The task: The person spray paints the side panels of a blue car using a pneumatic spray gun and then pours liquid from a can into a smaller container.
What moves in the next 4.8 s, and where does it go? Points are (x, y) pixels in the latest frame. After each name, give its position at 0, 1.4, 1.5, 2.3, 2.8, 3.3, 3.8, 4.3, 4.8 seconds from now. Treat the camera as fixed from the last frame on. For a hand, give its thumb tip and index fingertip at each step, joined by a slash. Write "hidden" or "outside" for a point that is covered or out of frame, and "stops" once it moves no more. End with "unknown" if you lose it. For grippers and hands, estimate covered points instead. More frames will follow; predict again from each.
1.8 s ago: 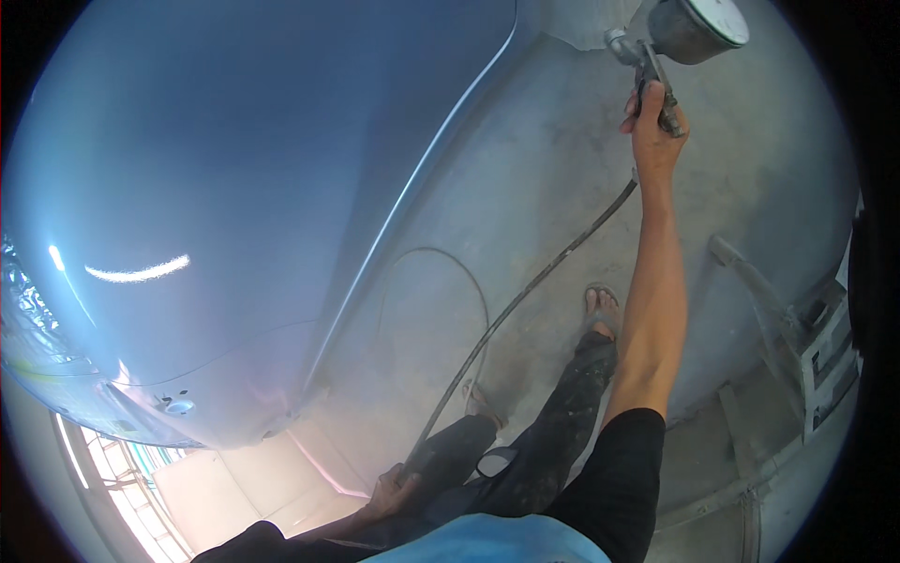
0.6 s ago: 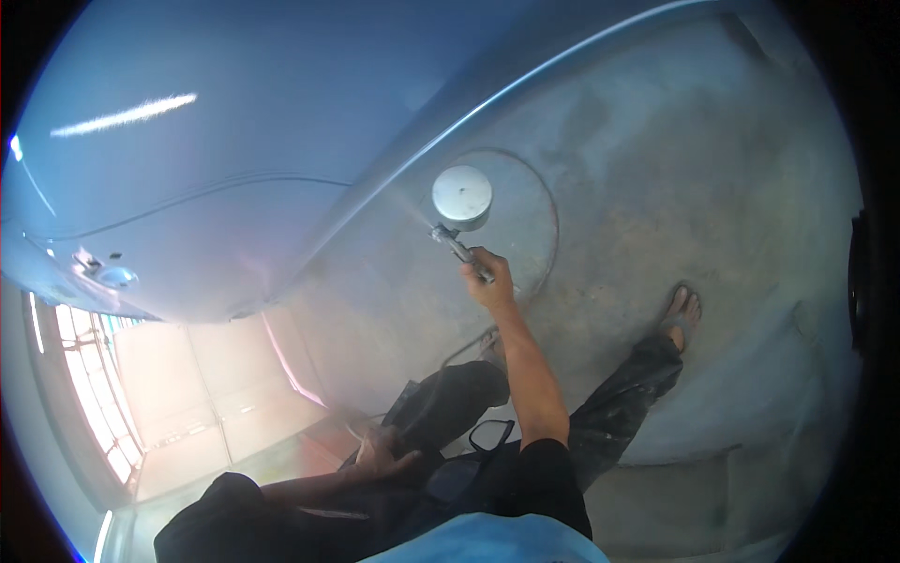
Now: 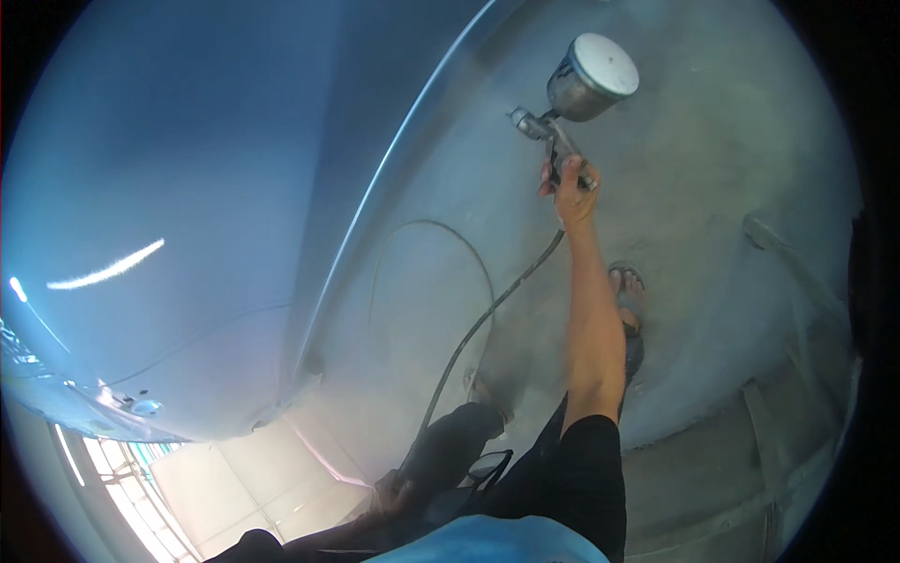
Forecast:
metal spray gun with paint cup: (560, 115) (397, 297) (434, 261) hidden (453, 277) (269, 481) (268, 492) (268, 483) (252, 500)
round white cup lid: (606, 65) (380, 264) (412, 223) hidden (445, 188) (239, 448) (247, 474) (253, 474) (236, 494)
black air hose: (478, 324) (398, 445) (419, 431) (574, 193) (353, 468) (339, 488) (328, 517) (348, 502) (364, 390)
left hand: (415, 484)/(405, 479) (373, 475)/(380, 485) (376, 477)/(383, 488) (398, 466)/(410, 464) (321, 507)/(327, 515) (326, 513)/(329, 517) (327, 541)/(328, 544) (334, 535)/(331, 533) (342, 510)/(348, 511)
right hand: (575, 155)/(550, 167) (414, 324)/(423, 320) (440, 290)/(451, 286) unknown

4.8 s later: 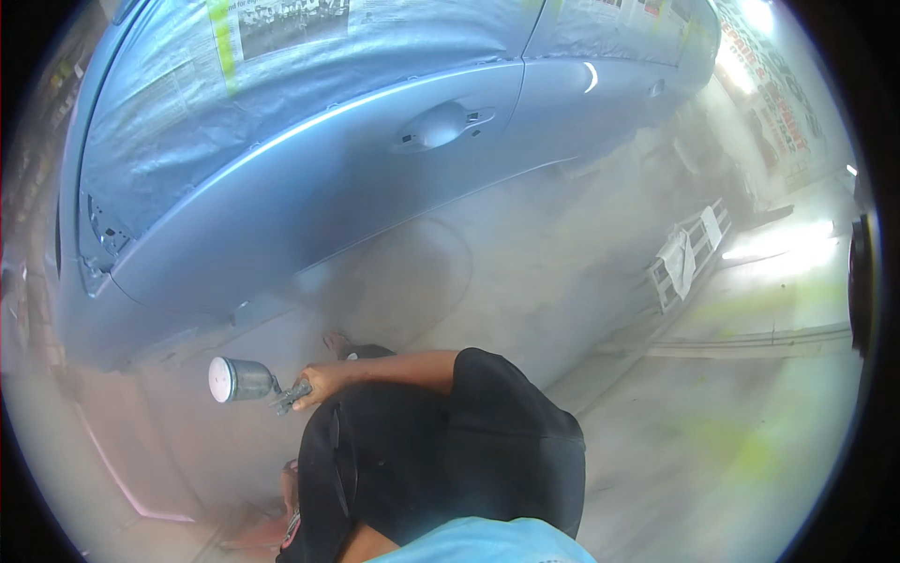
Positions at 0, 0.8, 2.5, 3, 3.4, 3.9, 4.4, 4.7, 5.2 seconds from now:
metal spray gun with paint cup: (267, 387) (152, 412) (108, 459) (87, 448) (58, 404) (35, 351) (31, 341) (21, 324) (25, 309)
round white cup lid: (221, 379) (110, 402) (80, 455) (65, 443) (38, 395) (19, 344) (12, 340) hidden hidden
black air hose: (465, 267) (439, 278) (89, 233) stops
left hand: (303, 465)/(302, 471) (237, 450)/(240, 455) (194, 487)/(199, 489) (145, 466)/(152, 467) (145, 473)/(152, 474) (116, 441)/(121, 446) (15, 345)/(13, 337) unknown
right hand: (298, 410)/(303, 403) (172, 431)/(182, 424) (121, 479)/(124, 473) (96, 462)/(99, 458) (63, 417)/(68, 415) (38, 364)/(44, 366) (33, 350)/(35, 346) (23, 328)/(23, 325) (26, 315)/(27, 310)

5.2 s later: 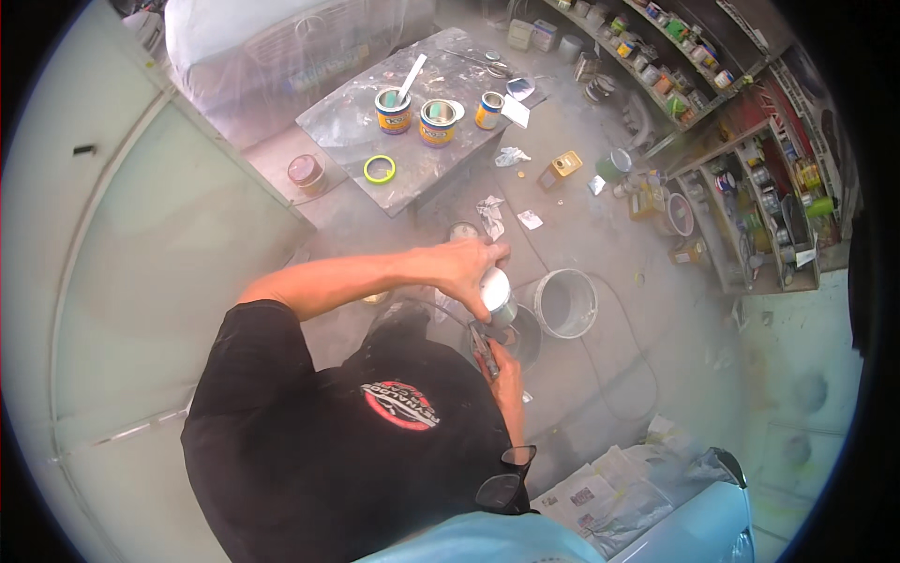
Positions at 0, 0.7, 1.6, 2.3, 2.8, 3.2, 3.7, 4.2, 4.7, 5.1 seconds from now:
metal spray gun with paint cup: (491, 325) (530, 275) (536, 287) (531, 277) (490, 194) (492, 184) (492, 179) (495, 178) (514, 207) (536, 249)
round white cup lid: (494, 289) (406, 184) (388, 167) (378, 171) stops
black air hose: (630, 331) (440, 273) (447, 274) (465, 284) (458, 216) (674, 274) (674, 274) (674, 274) (468, 224) (442, 250)
blue and yellow can of clear liquid: (437, 122) (437, 122) (437, 122) (448, 124) (491, 85) (498, 70) (520, 67) (540, 75) (469, 104) (412, 140)
left hand: (484, 315)/(500, 264) (396, 177)/(410, 186) (409, 170)/(388, 156) (453, 149)/(437, 111) (468, 119)/(495, 60) (472, 116)/(523, 71) (479, 113)/(547, 90) (496, 107)/(562, 111) (466, 141)/(452, 94) (429, 169)/(395, 143)
right hand: (477, 356)/(489, 342) (498, 300)/(502, 296) (503, 304)/(508, 302) (498, 300)/(503, 296) (478, 223)/(489, 219) (475, 212)/(487, 210) (478, 208)/(491, 205) (480, 207)/(490, 205) (491, 232)/(499, 229) (512, 265)/(513, 268)

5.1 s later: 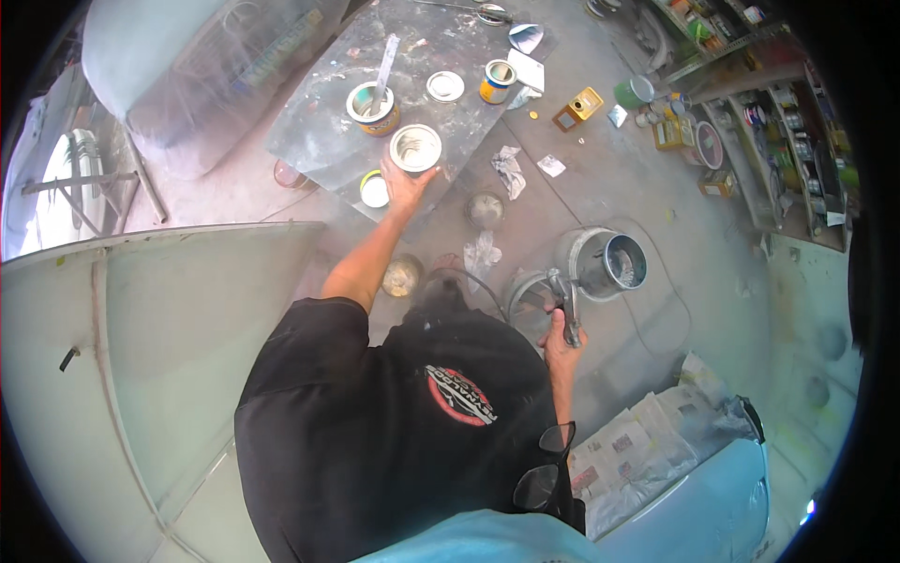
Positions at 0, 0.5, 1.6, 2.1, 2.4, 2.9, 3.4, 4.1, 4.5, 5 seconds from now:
metal spray gun with paint cup: (581, 281) (584, 244) (618, 317) (621, 372) (600, 394) (537, 461) (457, 528) outside outside outside
round white cup lid: (375, 191) (374, 177) (680, 336) (672, 418) (645, 444) (573, 511) (478, 562) outside outside outside
black air hose: (478, 283) (670, 275) (670, 275) (670, 275) (670, 275) (670, 275) (670, 275) (486, 497) (456, 523) (445, 553)
left hand: (441, 171)/(391, 145) (384, 189)/(373, 163) (652, 307)/(663, 288) (652, 389)/(677, 373) (626, 428)/(650, 413) (550, 503)/(576, 518) (462, 562)/outside (444, 526)/(445, 511) (447, 544)/(447, 528) (442, 557)/(444, 545)
right hand: (557, 308)/(557, 301) (558, 292)/(564, 281) (584, 340)/(585, 330) (587, 389)/(588, 378) (563, 407)/(575, 401) (518, 461)/(527, 458) (449, 524)/(452, 518) outside outside outside

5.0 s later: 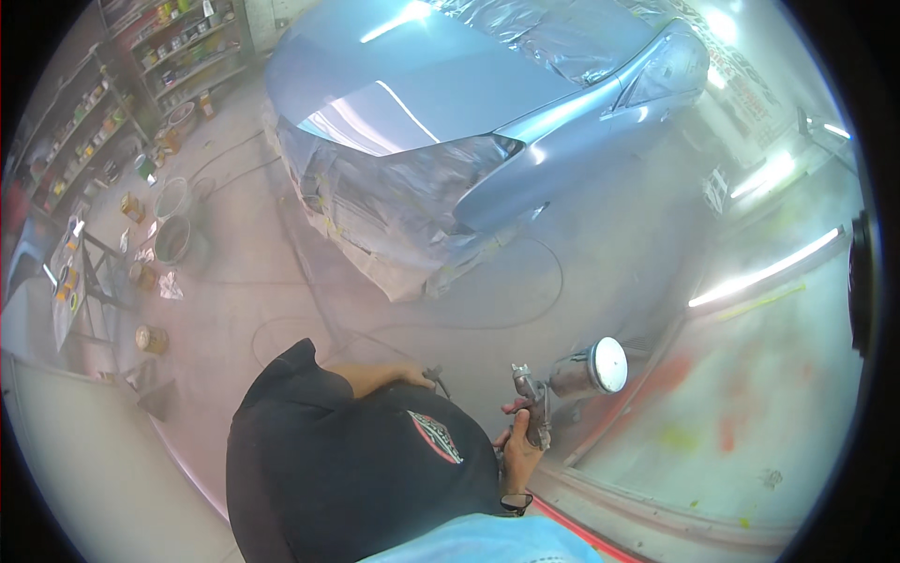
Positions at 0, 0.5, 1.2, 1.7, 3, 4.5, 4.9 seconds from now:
metal spray gun with paint cup: (551, 387) (638, 314) (724, 240) (757, 220) (719, 170) (668, 196) (641, 198)
round white cup lid: (610, 365) (678, 291) (750, 218) (776, 205) (733, 158) (674, 190) (643, 190)
black air hose: (439, 383) (497, 354) (655, 346) (626, 313) (627, 232) (618, 252) (618, 248)
left hand: (435, 388)/(422, 384) (503, 359)/(485, 359) (576, 332)/(556, 340) (560, 359)/(546, 381) (612, 280)/(606, 302) (624, 275)/(620, 286) (641, 263)/(641, 274)
right hand: (524, 410)/(519, 402) (625, 334)/(619, 329) (718, 252)/(711, 250) (749, 229)/(743, 227) (715, 174)/(709, 176) (674, 203)/(665, 206) (646, 202)/(638, 205)

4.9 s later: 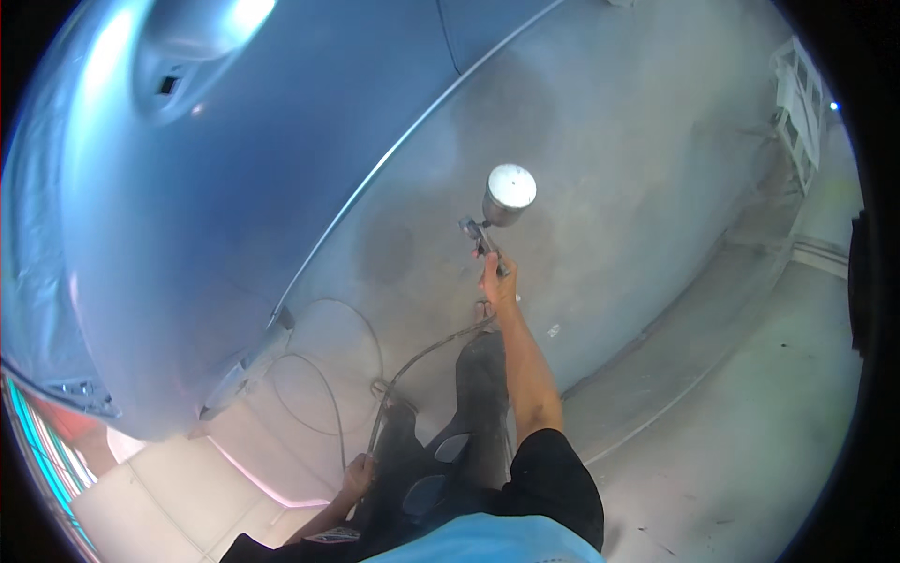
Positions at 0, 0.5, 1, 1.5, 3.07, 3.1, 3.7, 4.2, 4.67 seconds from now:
metal spray gun with paint cup: (489, 227) (528, 177) (420, 235) (354, 318) (469, 192) (459, 198) (341, 323) (316, 350) (420, 235)
round white cup lid: (512, 186) (568, 159) (448, 218) (334, 305) (503, 166) (492, 171) (341, 299) (305, 328) (445, 199)
black air hose: (415, 359) (423, 312) (403, 343) (371, 389) (434, 332) (431, 338) (386, 404) (386, 434) (422, 372)
left hand: (370, 455)/(373, 465) (385, 437)/(378, 431) (373, 428)/(369, 417) (361, 456)/(358, 446) (380, 444)/(372, 438) (381, 445)/(372, 439) (378, 455)/(371, 450) (378, 458)/(371, 454) (384, 449)/(377, 446)
right hand: (493, 250)/(479, 250) (525, 192)/(508, 187) (425, 262)/(421, 249) (350, 327)/(352, 308) (469, 212)/(464, 211) (459, 222)/(456, 220) (344, 340)/(351, 326) (328, 364)/(332, 357) (429, 260)/(420, 261)

